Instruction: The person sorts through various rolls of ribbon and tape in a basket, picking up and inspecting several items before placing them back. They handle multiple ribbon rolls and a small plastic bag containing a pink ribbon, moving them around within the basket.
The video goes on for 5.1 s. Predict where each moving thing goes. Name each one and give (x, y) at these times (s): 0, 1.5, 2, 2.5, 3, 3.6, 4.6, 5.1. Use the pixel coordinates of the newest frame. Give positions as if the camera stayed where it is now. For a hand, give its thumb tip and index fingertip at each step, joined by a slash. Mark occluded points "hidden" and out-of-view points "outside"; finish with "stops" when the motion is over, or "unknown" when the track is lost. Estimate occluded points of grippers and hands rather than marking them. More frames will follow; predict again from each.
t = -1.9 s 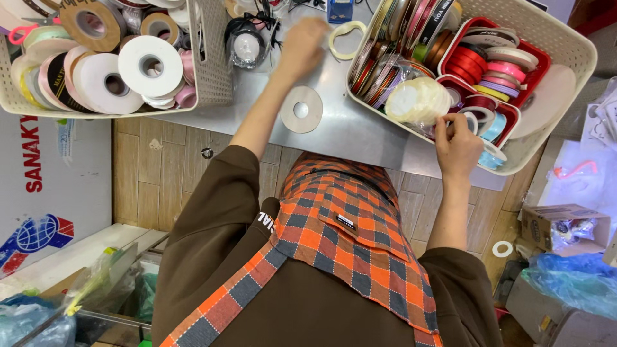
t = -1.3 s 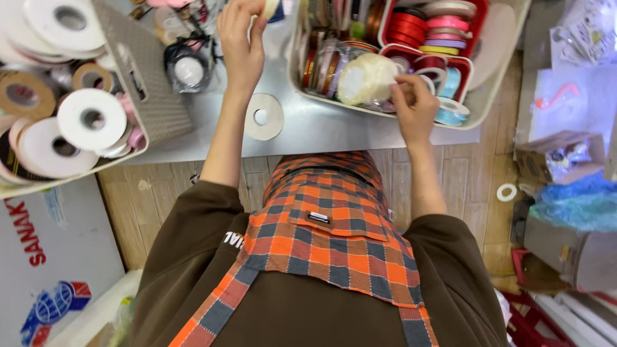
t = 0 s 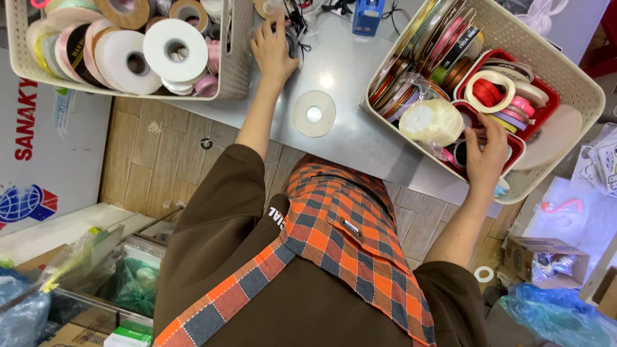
black ribbon roll in plastic bag: (283, 43) (468, 173) (424, 176) (409, 183) (427, 162) (410, 69) (399, 80) (399, 80)
small black ribbon spool: hidden (284, 47) (284, 47) (284, 47) (284, 47) (284, 47) (279, 25) (280, 36)
left hand: (291, 58)/(280, 13) (425, 177)/(438, 173) (415, 110)/(421, 114) (412, 178)/(421, 154) (393, 162)/(393, 151) (390, 79)/(401, 49) (285, 32)/(268, 1) (284, 44)/(277, 26)
right hand: (467, 130)/(480, 115) (465, 181)/(472, 166) (429, 176)/(425, 158) (417, 183)/(425, 156) (417, 159)/(440, 137) (398, 67)/(419, 55) (402, 101)/(407, 88) (396, 97)/(409, 86)

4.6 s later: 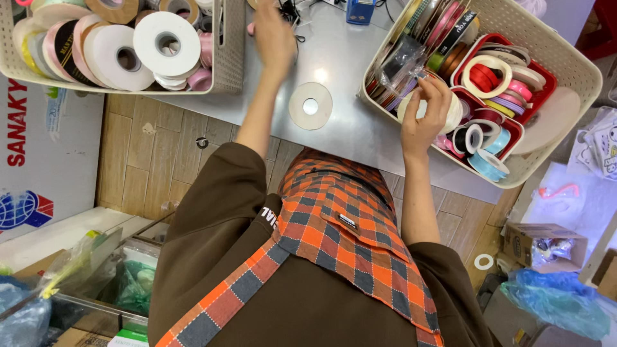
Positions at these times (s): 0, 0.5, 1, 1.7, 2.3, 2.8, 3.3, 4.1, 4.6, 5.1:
small black ribbon spool: (287, 19) (291, 30) (425, 45) hidden hidden hidden hidden hidden hidden hidden
white spool of lettered black ribbon: (458, 32) (458, 32) (458, 32) (458, 32) (458, 32) (458, 32) (459, 102) (437, 89) stops
pale pink sheer ribbon roll: hidden hidden hidden hidden hidden hidden hidden hidden outside (525, 60)
shallow beige ribbon basket: (479, 85) (479, 85) (479, 85) (479, 85) (486, 98) (471, 102) (467, 136) (467, 128) (467, 119) (467, 119)
left hand: (290, 26)/outside (292, 38)/(285, 20) (422, 71)/(437, 53) (443, 61)/(464, 24) (434, 44)/outside (388, 56)/(391, 44) (377, 115)/(379, 96) (379, 98)/(373, 73) (394, 83)/(395, 61) (512, 91)/(549, 37)
right hand: (417, 93)/(422, 80) (411, 90)/(424, 78) (417, 91)/(425, 79) (422, 99)/(441, 72) (474, 125)/(503, 109) (530, 164)/(548, 160) (453, 115)/(473, 114) unknown

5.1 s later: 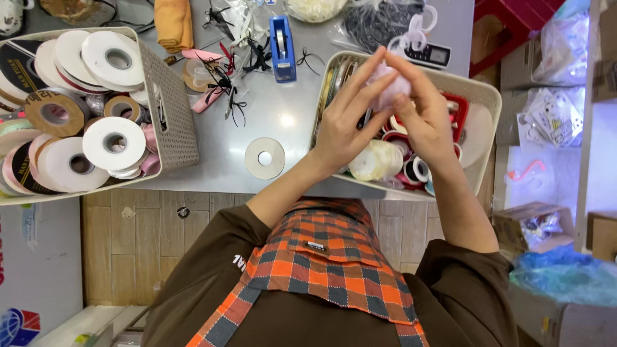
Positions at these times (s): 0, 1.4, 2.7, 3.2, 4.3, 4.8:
pale pink sheer ribbon roll: (389, 87) (422, 158) (383, 169) (519, 142) (356, 163) (343, 181)
left hand: (391, 111)/(391, 70) (379, 205)/(372, 161) (384, 194)/(388, 134) (274, 228)/(304, 190) (323, 144)/(352, 165) (349, 155)/(357, 157)
right hand: (393, 96)/(394, 55) (418, 176)/(473, 149) (381, 174)/(445, 142) (547, 143)/(579, 132) (356, 179)/(395, 162) (340, 196)/(332, 201)

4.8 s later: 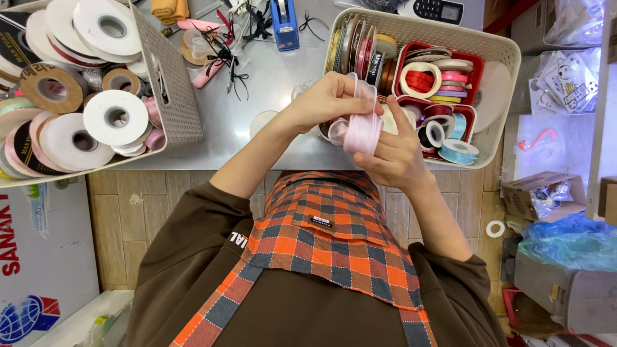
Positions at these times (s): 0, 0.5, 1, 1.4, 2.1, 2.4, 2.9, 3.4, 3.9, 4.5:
pale pink sheer ribbon roll: (362, 133) (381, 98) (458, 51) (464, 73) (396, 123) (360, 155) (361, 141) (488, 71) (429, 81) (409, 90)
left hand: (369, 106)/(377, 108) (366, 111)/(372, 105) (327, 190)/(324, 173) (340, 171)/(344, 149) (349, 98)/(377, 144) (371, 132)/(377, 119) (373, 56)/(368, 9) (236, 162)/(230, 85) (361, 109)/(367, 80) (388, 114)/(380, 84)
right hand: (360, 149)/(353, 152) (387, 118)/(436, 70) (454, 78)/(520, 36) (447, 86)/(542, 48) (385, 136)/(422, 114) (346, 180)/(344, 183) (359, 155)/(354, 146) (482, 77)/(548, 63) (417, 95)/(445, 91) (392, 107)/(452, 84)

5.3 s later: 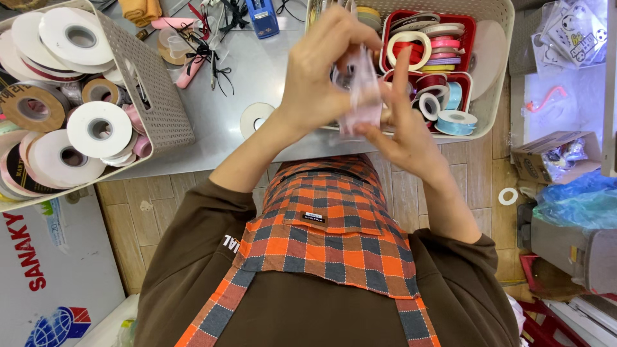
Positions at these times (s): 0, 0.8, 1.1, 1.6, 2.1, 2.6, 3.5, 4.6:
pale pink sheer ribbon roll: (362, 104) (418, 55) (393, 86) (357, 132) (380, 101) (464, 39) (393, 74) (349, 130)
left hand: (389, 95)/(369, 51) (365, 119)/(368, 113) (340, 76)/(371, 103) (370, 99)/(380, 98) (371, 78)/(379, 80) (359, 171)/(363, 169) (375, 108)/(374, 95) (372, 84)/(370, 81)
right hand: (365, 125)/(415, 53) (397, 77)/(489, 27) (379, 104)/(427, 81) (345, 151)/(324, 163) (369, 116)/(402, 78) (441, 72)/(515, 34) (378, 97)/(442, 58) (347, 148)/(342, 149)

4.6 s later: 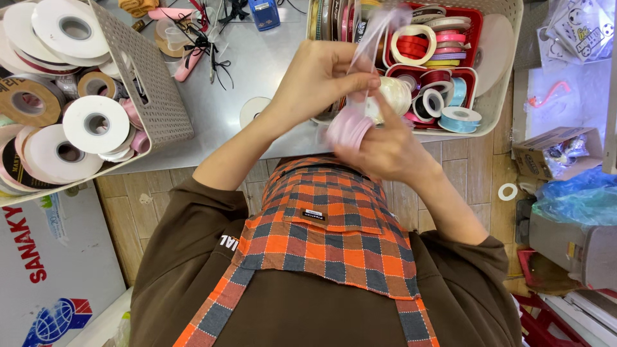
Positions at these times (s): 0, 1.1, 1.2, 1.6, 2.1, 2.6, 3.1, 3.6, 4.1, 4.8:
pale pink sheer ribbon roll: (350, 129) (390, 116) (379, 123) (387, 116) (386, 117) (466, 109) (525, 129) (561, 125) outside outside
left hand: (373, 82)/(372, 78) (363, 82)/(380, 98) (372, 89)/(385, 96) (383, 112)/(385, 102) (379, 137)/(402, 125) (462, 126)/(467, 91) (531, 141)/(534, 110) (576, 126)/(579, 109) outside outside
right hand: (348, 147)/(342, 148) (378, 138)/(437, 77) (372, 143)/(414, 87) (378, 132)/(426, 75) (386, 123)/(430, 75) (522, 132)/(520, 78) (584, 121)/(553, 64) (544, 143)/(572, 110) outside outside

